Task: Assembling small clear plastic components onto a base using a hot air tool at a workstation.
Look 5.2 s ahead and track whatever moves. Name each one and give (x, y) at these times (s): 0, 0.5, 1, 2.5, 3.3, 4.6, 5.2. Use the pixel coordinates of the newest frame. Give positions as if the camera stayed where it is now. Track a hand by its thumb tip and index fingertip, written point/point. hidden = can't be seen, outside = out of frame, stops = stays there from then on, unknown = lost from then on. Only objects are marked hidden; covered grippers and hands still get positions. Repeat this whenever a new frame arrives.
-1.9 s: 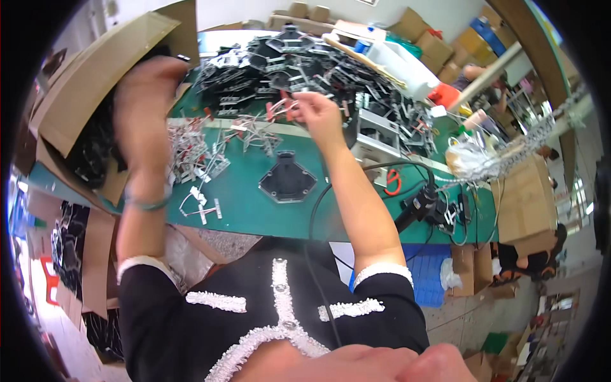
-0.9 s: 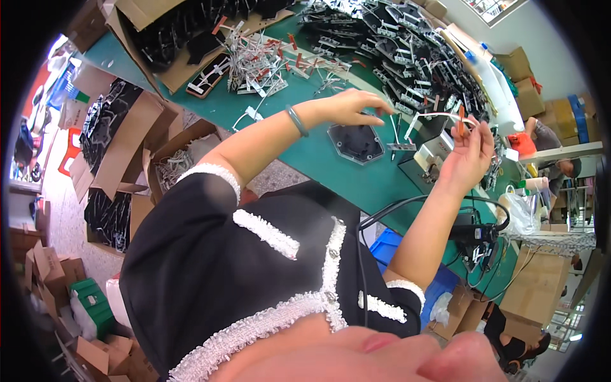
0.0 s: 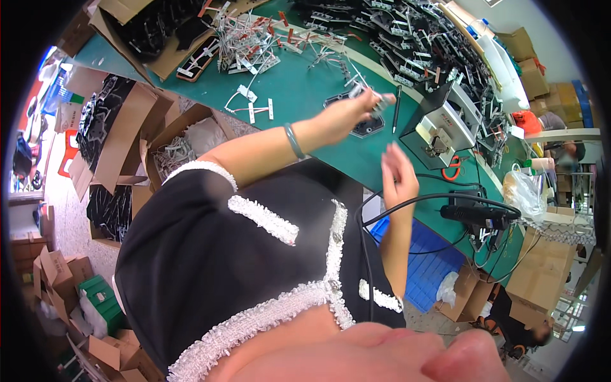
black hexagonal base with clear rim: (363, 120) (363, 120) (354, 125) (375, 133) (374, 134) (374, 133) (379, 133)
wired set of small white LED strips: (368, 93) (375, 102) (363, 108) (376, 129) stops
left hand: (369, 90)/(388, 96) (383, 81)/(395, 103) (335, 141)/(350, 126) (349, 154)/(358, 143) (350, 154)/(358, 143) (349, 152)/(360, 142) (358, 157)/(367, 148)
right hand: (387, 163)/(398, 147) (372, 122)/(372, 106) (372, 135)/(372, 121) (370, 163)/(368, 155) stops

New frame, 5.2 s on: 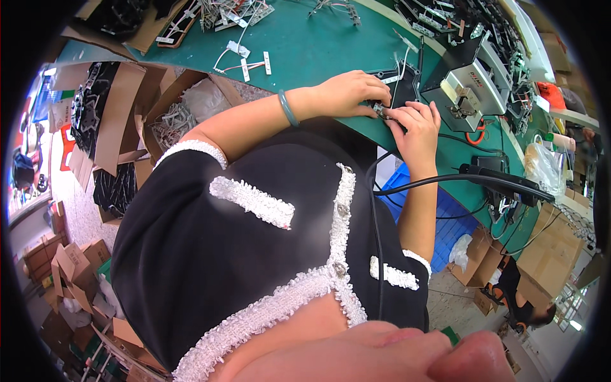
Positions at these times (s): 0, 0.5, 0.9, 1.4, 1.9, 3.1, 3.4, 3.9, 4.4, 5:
wired set of small white LED strips: (397, 82) (397, 76) (397, 75) (396, 74) (395, 75) (396, 72) (393, 71) stops
black corded electric screwdriver: (499, 183) (499, 183) (499, 183) (499, 183) (499, 183) (499, 183) (542, 173) (548, 126) (510, 124) (467, 99)
left hand: (374, 116)/(385, 106) (370, 111)/(392, 98) (370, 109)/(394, 88) (371, 109)/(395, 92) (371, 107)/(392, 92) (382, 117)/(382, 110) (385, 120)/(386, 114) (381, 118)/(386, 114) (385, 119)/(389, 113) (387, 120)/(389, 113)
right hand: (390, 120)/(390, 113) (392, 120)/(387, 114) (396, 120)/(391, 112) (400, 120)/(394, 112) (395, 119)/(390, 112) (480, 185)/(504, 200) (515, 154)/(540, 152) (534, 112)/(546, 118) (517, 154)/(518, 110) (481, 135)/(485, 88)

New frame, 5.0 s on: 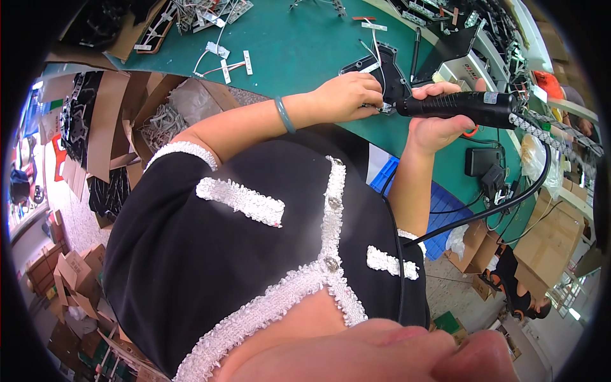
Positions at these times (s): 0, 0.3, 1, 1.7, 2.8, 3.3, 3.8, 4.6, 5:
wired set of small white LED strips: (377, 63) (376, 63) (375, 61) (374, 56) (378, 50) (376, 46) (380, 54) (384, 54) (376, 66)
black corded electric screwdriver: (458, 107) (455, 104) (504, 133) (457, 112) (491, 141) (479, 125) (429, 94) (412, 89) (489, 148)
left hand: (376, 112)/(378, 106) (376, 114)/(378, 107) (360, 108)/(376, 99) (356, 102)/(374, 96) (396, 112)/(394, 100) (376, 107)/(387, 89) (361, 106)/(377, 91) (362, 111)/(380, 92) (369, 61)/(374, 49)
right hand: (474, 131)/(479, 80) (470, 130)/(473, 78) (517, 163)/(514, 104) (489, 144)/(484, 79) (515, 192)/(517, 116) (482, 153)/(484, 72) (455, 114)/(451, 58) (420, 118)/(420, 54) (501, 168)/(506, 124)

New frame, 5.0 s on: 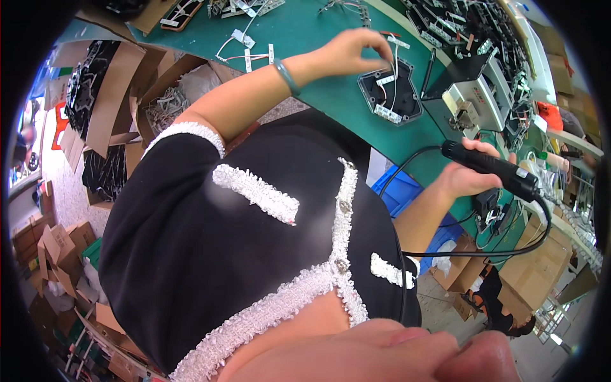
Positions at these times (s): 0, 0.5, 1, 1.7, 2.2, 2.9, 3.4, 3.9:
black hexagonal base with clear rim: (391, 92) (389, 88) (380, 87) (376, 95) (385, 94) (384, 90) stops
wired set of small white LED strips: (391, 78) (384, 70) (393, 75) (387, 84) (391, 79) (388, 90) (385, 92) (387, 95)
black corded electric screwdriver: (490, 167) (482, 189) stops
left hand: (385, 73)/(392, 62) (379, 80)/(382, 72) (376, 75)/(382, 60) (385, 84)/(386, 77) (383, 92)/(382, 79) (368, 96)/(389, 84) (372, 105)/(388, 95) (376, 108)/(385, 101)
right hand: (498, 188)/(506, 148) (431, 142)/(427, 143) (384, 85)/(389, 90) (391, 84)/(393, 80) (407, 76)/(402, 80) (390, 103)/(396, 97) (385, 108)/(390, 103) (387, 110)/(400, 101)

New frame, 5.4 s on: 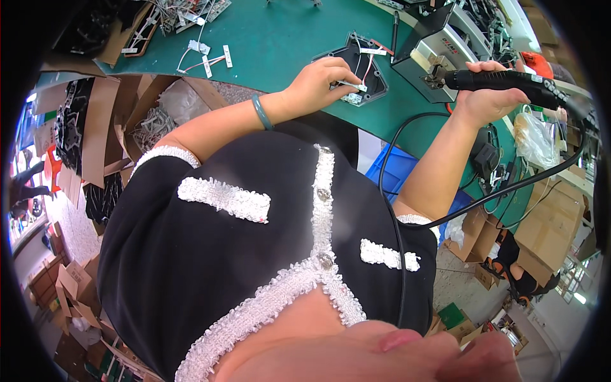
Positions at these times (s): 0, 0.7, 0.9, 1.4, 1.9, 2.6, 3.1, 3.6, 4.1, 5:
wired set of small white LED strips: (364, 74) (365, 74) (366, 75) (368, 75) (365, 75) (376, 77) (372, 80) (370, 79) (369, 91) hidden
black corded electric screwdriver: (501, 85) (437, 81) (432, 77) (416, 61) (491, 88) (487, 81) (380, 41) (352, 19) (378, 58) (491, 185)
right hand: (528, 103)/(512, 62) (485, 114)/(461, 47) (481, 109)/(456, 45) (460, 95)/(433, 38) (518, 135)/(504, 74) (525, 115)/(503, 64) (467, 89)/(433, 27) (456, 82)/(422, 23) (426, 101)/(400, 37) (469, 178)/(476, 152)

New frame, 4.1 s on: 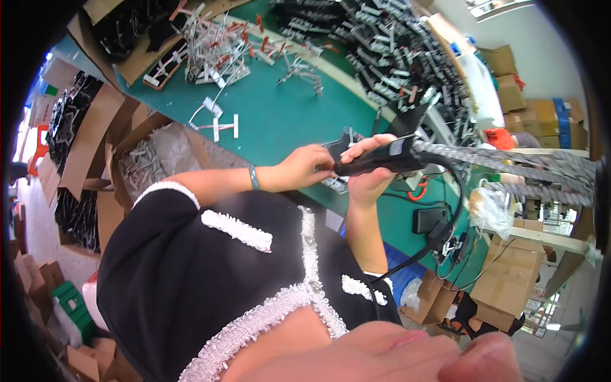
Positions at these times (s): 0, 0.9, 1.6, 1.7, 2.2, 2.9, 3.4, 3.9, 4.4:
black corded electric screwdriver: (380, 159) (434, 228) (419, 242) stops
tangled bunch of wired LED strips: (296, 67) (296, 67) (283, 65) (291, 41) (239, 67) (239, 67) (239, 67) (239, 67) hidden
black hexagonal base with clear rim: hidden hidden hidden hidden hidden hidden (286, 121) (315, 150) (315, 150)
wired set of small white LED strips: hidden hidden hidden hidden hidden (282, 83) (282, 83) (296, 88) (326, 71)
left hand: (330, 177)/(329, 169) outside (274, 32)/(273, 29) (274, 4)/(269, 6) (175, 55)/(179, 52) (118, 26)/(118, 26) (281, 114)/(279, 96) (289, 87)/(289, 83) (311, 72)/(323, 60)
right hand: (388, 179)/(375, 132) (419, 236)/(424, 217) (403, 231)/(404, 237) (397, 242)/(393, 249) (358, 216)/(359, 216) (356, 204)/(357, 208) (348, 195)/(351, 196) (352, 186)/(354, 183) (344, 62)/(351, 48)

